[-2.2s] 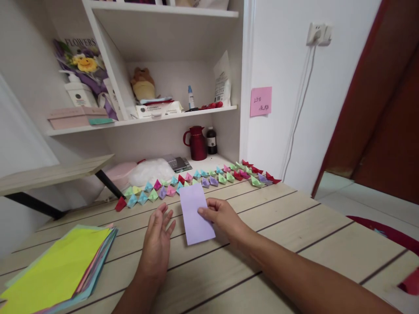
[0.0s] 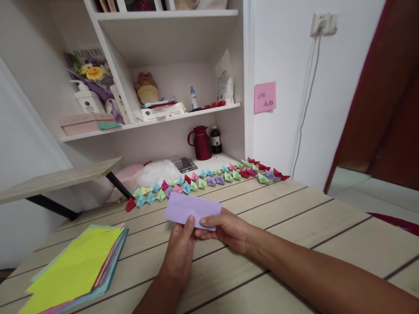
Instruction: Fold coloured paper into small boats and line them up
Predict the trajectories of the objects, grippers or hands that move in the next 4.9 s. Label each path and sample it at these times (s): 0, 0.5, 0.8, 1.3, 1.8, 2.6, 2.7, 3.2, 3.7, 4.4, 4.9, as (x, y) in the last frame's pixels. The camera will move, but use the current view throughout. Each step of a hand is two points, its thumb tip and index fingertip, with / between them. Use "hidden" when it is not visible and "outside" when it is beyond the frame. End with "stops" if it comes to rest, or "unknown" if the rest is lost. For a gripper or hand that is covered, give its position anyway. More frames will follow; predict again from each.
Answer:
purple paper sheet: (193, 211) (185, 212) (186, 213) (189, 211) (192, 212) (192, 212) (190, 211) (193, 213) (188, 211) (188, 212) (202, 215)
left hand: (194, 215)/(198, 209) (188, 215)/(187, 211) (186, 214)/(188, 209) (192, 214)/(199, 214) (191, 214)/(199, 214) (190, 214)/(193, 207) (192, 215)/(197, 210) (201, 218)/(204, 215) (201, 219)/(198, 216) (199, 218)/(198, 217) (203, 223)/(200, 232)
right hand: (200, 225)/(193, 217) (213, 202)/(209, 181) (208, 220)/(191, 206) (205, 218)/(201, 212) (209, 206)/(207, 204) (208, 213)/(205, 213) (207, 216)/(206, 213) (204, 216)/(211, 207) (211, 202)/(212, 188) (201, 217)/(198, 212) (218, 184)/(212, 188)

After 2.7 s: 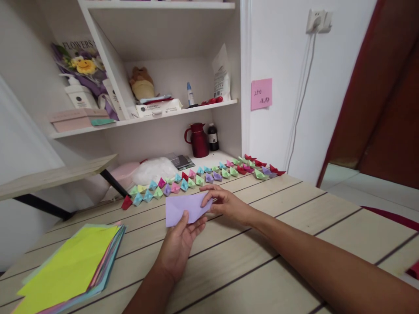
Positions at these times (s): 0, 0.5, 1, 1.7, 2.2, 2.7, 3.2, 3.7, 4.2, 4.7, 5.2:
purple paper sheet: (188, 208) (191, 209) (187, 208) (186, 209) (200, 211) (204, 233) (203, 200) (203, 221) (197, 216) (193, 215) (197, 216)
left hand: (190, 211)/(195, 206) (199, 214)/(203, 211) (199, 215)/(197, 213) (197, 214)/(196, 213) (202, 219)/(199, 228) (201, 229)/(204, 232) (188, 209)/(193, 213) (197, 216)/(199, 213) (190, 214)/(193, 210) (195, 217)/(197, 216) (201, 219)/(204, 225)
right hand: (206, 212)/(204, 209) (202, 212)/(210, 203) (210, 198)/(210, 184) (199, 213)/(197, 208) (217, 180)/(210, 184) (208, 223)/(193, 192) (207, 202)/(212, 199) (202, 218)/(205, 214) (206, 217)/(194, 206) (203, 218)/(204, 215) (203, 214)/(211, 207)

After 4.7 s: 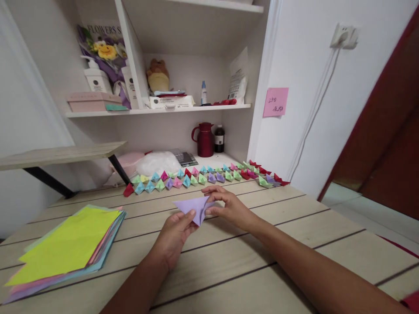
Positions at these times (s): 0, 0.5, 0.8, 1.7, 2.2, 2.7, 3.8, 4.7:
purple paper sheet: (196, 209) (200, 210) (201, 211) (197, 213) (200, 215) (208, 213) (209, 205) (208, 206)
left hand: (198, 211)/(200, 211) (204, 214)/(205, 221) (205, 214)/(208, 217) (208, 218)/(206, 219) (209, 222)/(209, 219) (202, 209)/(200, 210) (198, 208)/(199, 209) (202, 209)/(199, 217)
right hand: (206, 213)/(207, 210) (206, 209)/(214, 204) (204, 210)/(213, 205) (205, 213)/(203, 197) (202, 223)/(200, 210) (204, 208)/(215, 210) (207, 202)/(218, 205) (207, 199)/(216, 206)

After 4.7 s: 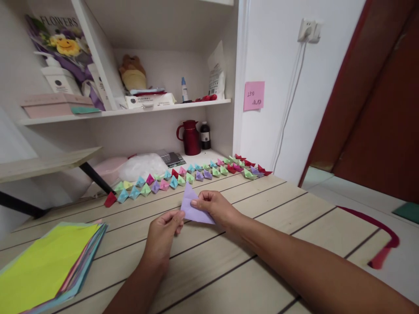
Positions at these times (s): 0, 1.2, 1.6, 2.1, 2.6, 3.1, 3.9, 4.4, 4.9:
purple paper sheet: (193, 208) (196, 210) (196, 210) (192, 206) (186, 214) (196, 218) (198, 229) (200, 221) (200, 213)
left hand: (186, 212)/(185, 220) (188, 212)/(187, 217) (187, 211)/(185, 217) (185, 212)/(183, 218) (181, 213)/(180, 220) (186, 215)/(183, 225) (194, 220)/(192, 213) (191, 218)/(190, 214) (190, 219)/(188, 212)
right hand: (190, 201)/(201, 206) (190, 207)/(195, 208) (191, 207)/(197, 208) (197, 187)/(193, 204) (199, 191)/(188, 191) (199, 198)/(192, 188) (196, 230)/(190, 211) (201, 223)/(196, 207) (196, 219)/(192, 205)

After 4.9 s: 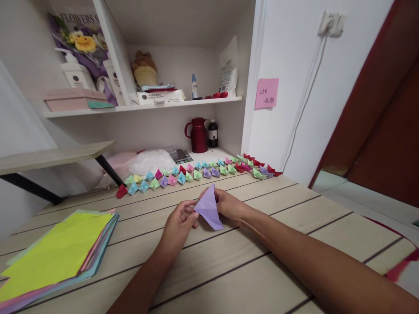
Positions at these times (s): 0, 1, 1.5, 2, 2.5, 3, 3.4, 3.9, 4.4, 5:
purple paper sheet: (209, 208) (208, 226) (208, 218) (205, 223) (208, 227) (213, 227) (212, 228) (212, 229) (213, 227) (217, 231)
left hand: (199, 213)/(197, 206) (197, 216)/(200, 212) (195, 213)/(197, 210) (194, 221)/(201, 214) (196, 230)/(206, 217) (203, 234)/(210, 227) (199, 231)/(195, 236) (203, 235)/(203, 222) (206, 237)/(205, 226) (200, 231)/(205, 227)
right hand: (205, 213)/(201, 200) (210, 224)/(207, 214) (207, 217)/(208, 209) (208, 217)/(205, 208) (220, 219)/(210, 219) (226, 213)/(214, 205) (226, 226)/(221, 228) (224, 239)/(213, 221) (223, 226)/(216, 221) (216, 223)/(224, 223)

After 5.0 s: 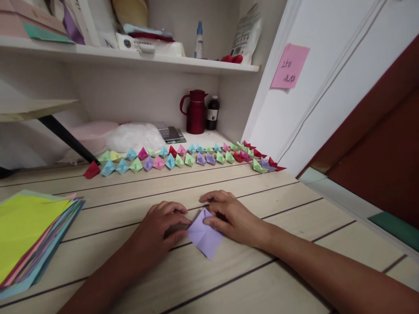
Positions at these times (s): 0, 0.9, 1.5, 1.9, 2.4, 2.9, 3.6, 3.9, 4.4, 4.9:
purple paper sheet: (206, 233) (209, 231) (210, 234) (206, 232) (202, 241) (203, 243) (191, 214) (199, 213) (196, 218) (196, 220)
left hand: (184, 231)/(191, 227) (195, 242)/(206, 230) (193, 238)/(205, 229) (192, 231)/(200, 222) (193, 233)/(190, 217) (202, 235)/(204, 226) (190, 206)/(190, 195) (196, 214)/(193, 211) (191, 218)/(192, 215) (184, 214)/(192, 216)
right hand: (205, 224)/(215, 224) (221, 220)/(209, 194) (218, 228)/(209, 216) (210, 223)/(205, 206) (203, 237)/(202, 217) (201, 234)/(202, 217) (192, 222)/(198, 222) (202, 212)/(210, 213) (207, 211)/(208, 216) (205, 217)/(200, 222)

